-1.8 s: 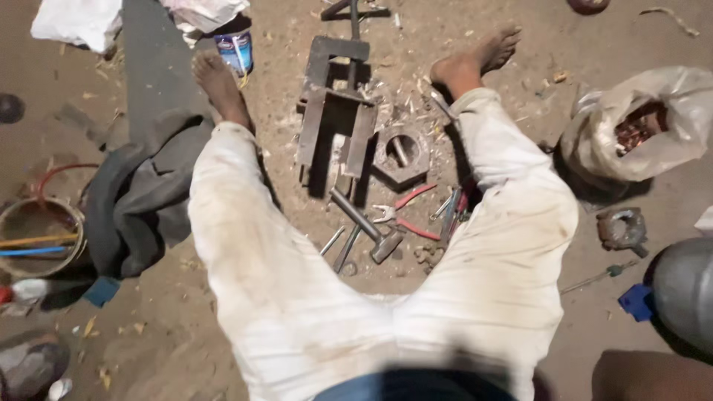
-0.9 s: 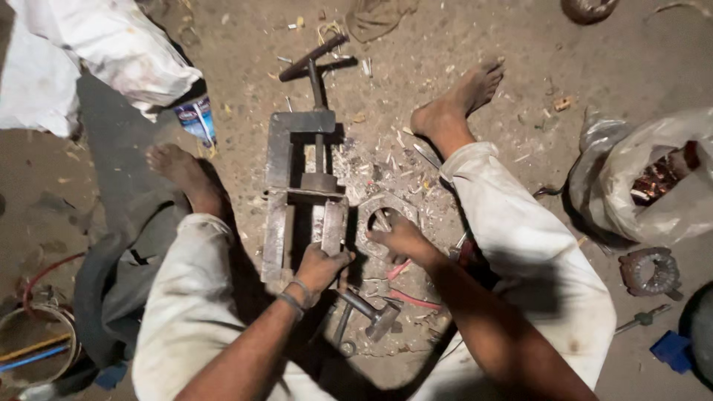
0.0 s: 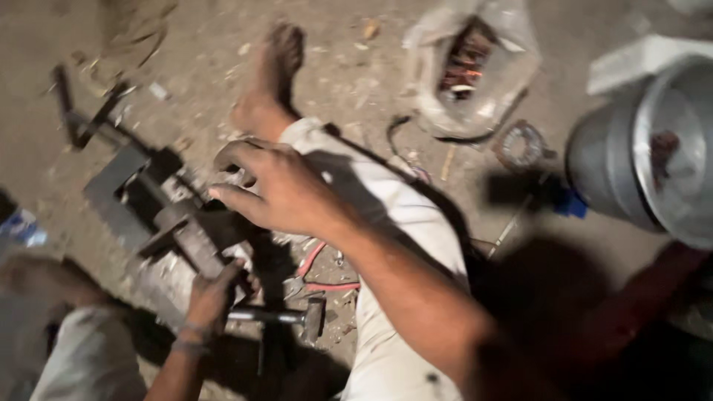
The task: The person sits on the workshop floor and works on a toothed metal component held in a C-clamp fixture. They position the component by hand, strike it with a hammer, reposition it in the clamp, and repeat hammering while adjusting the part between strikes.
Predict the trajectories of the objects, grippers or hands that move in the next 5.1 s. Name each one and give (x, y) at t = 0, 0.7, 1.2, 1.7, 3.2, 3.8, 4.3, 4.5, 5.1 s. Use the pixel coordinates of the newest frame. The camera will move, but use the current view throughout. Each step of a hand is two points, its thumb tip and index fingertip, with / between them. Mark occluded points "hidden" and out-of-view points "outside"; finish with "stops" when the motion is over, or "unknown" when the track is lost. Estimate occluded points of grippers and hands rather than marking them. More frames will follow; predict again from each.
toothed motor stator ring: (520, 146) (519, 145) (466, 211) (399, 204) (192, 264) (186, 271) (192, 267) (180, 278) (170, 289)
left hand: (241, 262)/(245, 270) (230, 307)/(216, 299) (219, 306)/(199, 283) (174, 288)/(161, 273) (191, 298)/(146, 251) (148, 279)/(119, 263) (156, 278)/(153, 276) (161, 289)/(168, 288) (194, 303)/(196, 293)
right hand: (229, 193)/(234, 169) (486, 156)/(506, 140) (265, 66)/(271, 69) (452, 165)/(384, 166) (244, 304)/(251, 274) (324, 294)/(326, 288) (284, 313)/(283, 303) (237, 318)/(240, 313) (224, 304)/(225, 302)

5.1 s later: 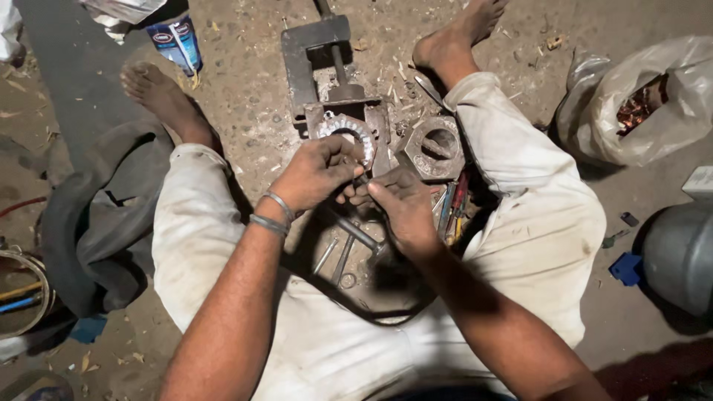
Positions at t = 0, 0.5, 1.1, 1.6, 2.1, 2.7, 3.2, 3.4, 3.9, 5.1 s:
steel hammer: (363, 237) (363, 237) (363, 237) (363, 237) (363, 237) (358, 230) (359, 244) (383, 255) (429, 221) (448, 212)
steel chisel: (429, 90) (422, 84) (424, 67) (426, 41) (322, 86) (316, 88) (292, 87) (294, 91) (314, 113) (340, 118)
left hand: (358, 171)/(360, 164) (366, 231)/(373, 232) (377, 244)/(376, 231) (394, 125)/(388, 117) (339, 88)/(344, 88) (306, 71)/(327, 71) (302, 81)/(296, 78) (306, 85)/(303, 81) (334, 116)/(324, 115) (340, 139)/(341, 111)
right hand: (371, 188)/(370, 187) (425, 101)/(428, 96) (412, 98)/(416, 93) (455, 61)/(469, 48) (383, 212)/(388, 207) (364, 225)/(369, 221) (367, 241)/(361, 253) (370, 250)/(373, 258) (417, 260)/(415, 228) (431, 239)/(434, 214)

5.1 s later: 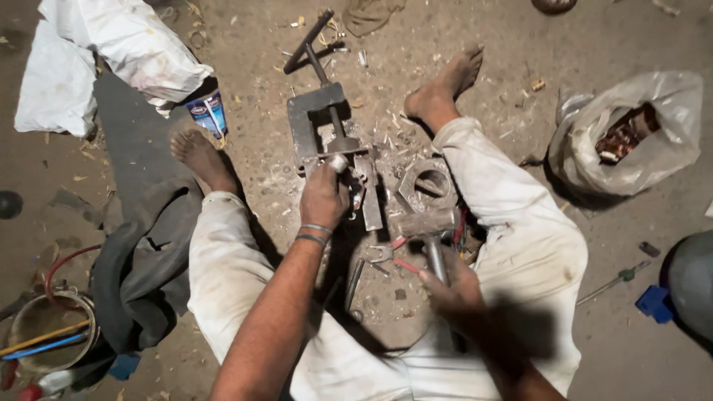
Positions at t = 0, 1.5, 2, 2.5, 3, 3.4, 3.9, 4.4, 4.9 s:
steel hammer: (431, 245) (418, 206) (438, 177) (386, 181) (428, 189) (421, 198) (430, 186) (381, 168) (434, 189)
steel chisel: (338, 166) (308, 167) (346, 166) (325, 161) (285, 155) (320, 160) (336, 158) (319, 159) (301, 159)
left hand: (338, 184)/(337, 160) (326, 166)/(320, 160) (342, 179)/(337, 159) (330, 177)/(328, 154) (303, 154)/(304, 150) (337, 161)/(332, 158) (343, 174)/(337, 155) (350, 175)/(344, 155) (321, 158)/(317, 156)
right hand: (422, 272)/(426, 248) (404, 228)/(405, 234) (424, 207)/(425, 198) (385, 207)/(393, 193) (414, 216)/(420, 223) (407, 222)/(410, 224) (418, 212)/(422, 211) (391, 191)/(408, 183) (417, 214)/(424, 224)

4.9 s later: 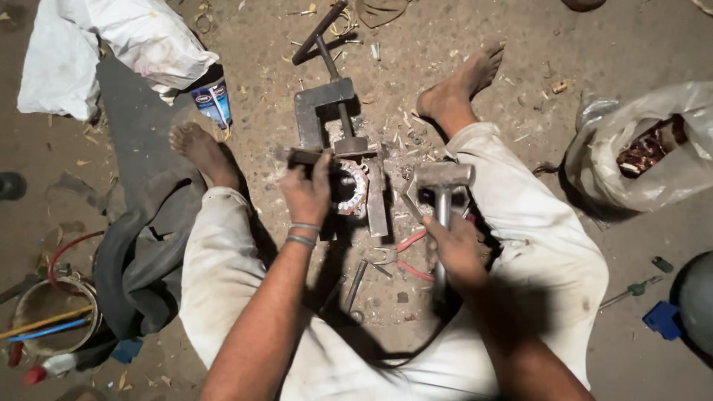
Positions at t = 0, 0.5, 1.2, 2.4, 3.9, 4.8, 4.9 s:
steel hammer: (443, 197) (433, 197) (669, 134) (440, 195) (418, 183) (453, 196) (454, 196)
steel chisel: (306, 158) (328, 165) (365, 160) (328, 164) (368, 165) (355, 206) (356, 208)
left hand: (327, 158)/(324, 155) (349, 168)/(345, 163) (362, 176)/(356, 157) (349, 169)/(347, 163) (363, 178)/(358, 158) (329, 208)/(334, 196) (330, 207)/(337, 196)
right hand: (424, 221)/(431, 231) (416, 220)/(423, 231) (533, 171)/(525, 176) (421, 220)/(429, 230) (421, 214)/(431, 197) (432, 225)/(440, 231) (434, 225)/(442, 232)

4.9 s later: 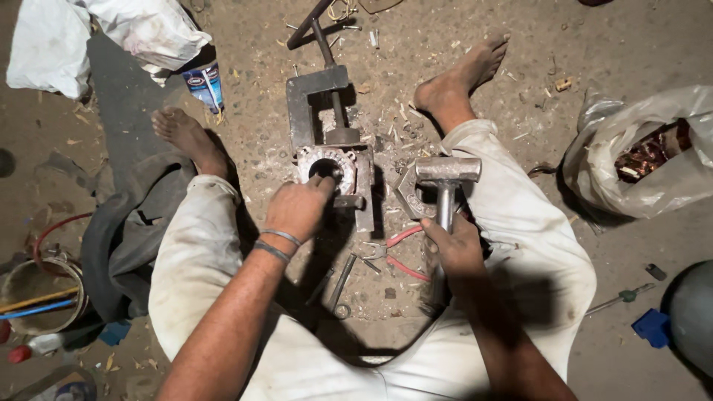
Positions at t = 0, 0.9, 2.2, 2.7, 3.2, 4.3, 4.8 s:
steel hammer: (446, 194) (445, 194) (428, 200) (430, 187) (684, 140) (433, 181) (665, 147)
steel chisel: (345, 202) (311, 140) (315, 157) (325, 152) (346, 139) (327, 147) (355, 150)
left hand: (319, 199)/(326, 189) (326, 139)/(321, 137) (326, 159)/(327, 143) (339, 160)/(335, 147) (347, 157)/(341, 143) (346, 157)/(340, 151) (352, 167)/(347, 146)
right hand: (423, 223)/(431, 230) (425, 223)/(431, 230) (407, 229)/(415, 237) (411, 218)/(419, 224) (524, 168)/(517, 165) (412, 215)/(422, 222) (517, 175)/(514, 177)

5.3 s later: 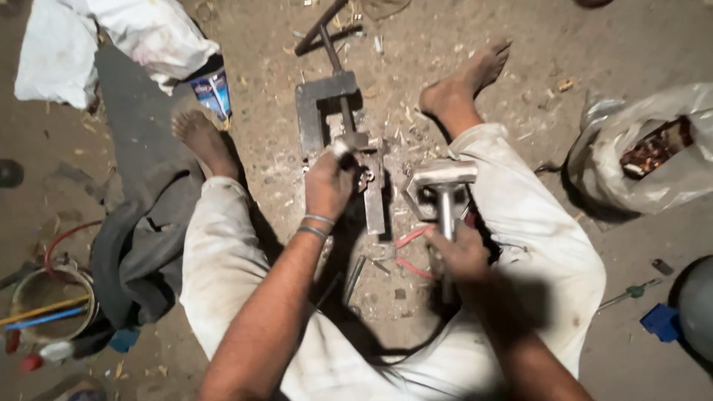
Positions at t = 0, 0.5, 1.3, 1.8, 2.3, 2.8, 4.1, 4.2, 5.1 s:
steel hammer: (446, 198) (460, 178) (490, 157) (409, 169) (467, 171) (388, 189) (640, 175) (432, 163) (461, 173)
steel chisel: (342, 151) (330, 150) (360, 160) (365, 160) (341, 158) (333, 169) (375, 153) (372, 156) (295, 135)
left hand: (346, 164)/(348, 153) (350, 158)/(350, 154) (357, 174)/(359, 153) (362, 173)/(361, 155) (355, 167)/(353, 155) (359, 172)/(357, 157) (370, 173)/(367, 156) (370, 172)/(366, 155) (315, 144)/(310, 140)
right hand: (432, 229)/(438, 227) (440, 210)/(447, 217) (461, 191)/(467, 184) (431, 201)/(439, 180) (442, 207)/(450, 216) (391, 228)/(396, 218) (479, 174)/(478, 186) (448, 187)/(455, 186) (438, 210)/(448, 218)

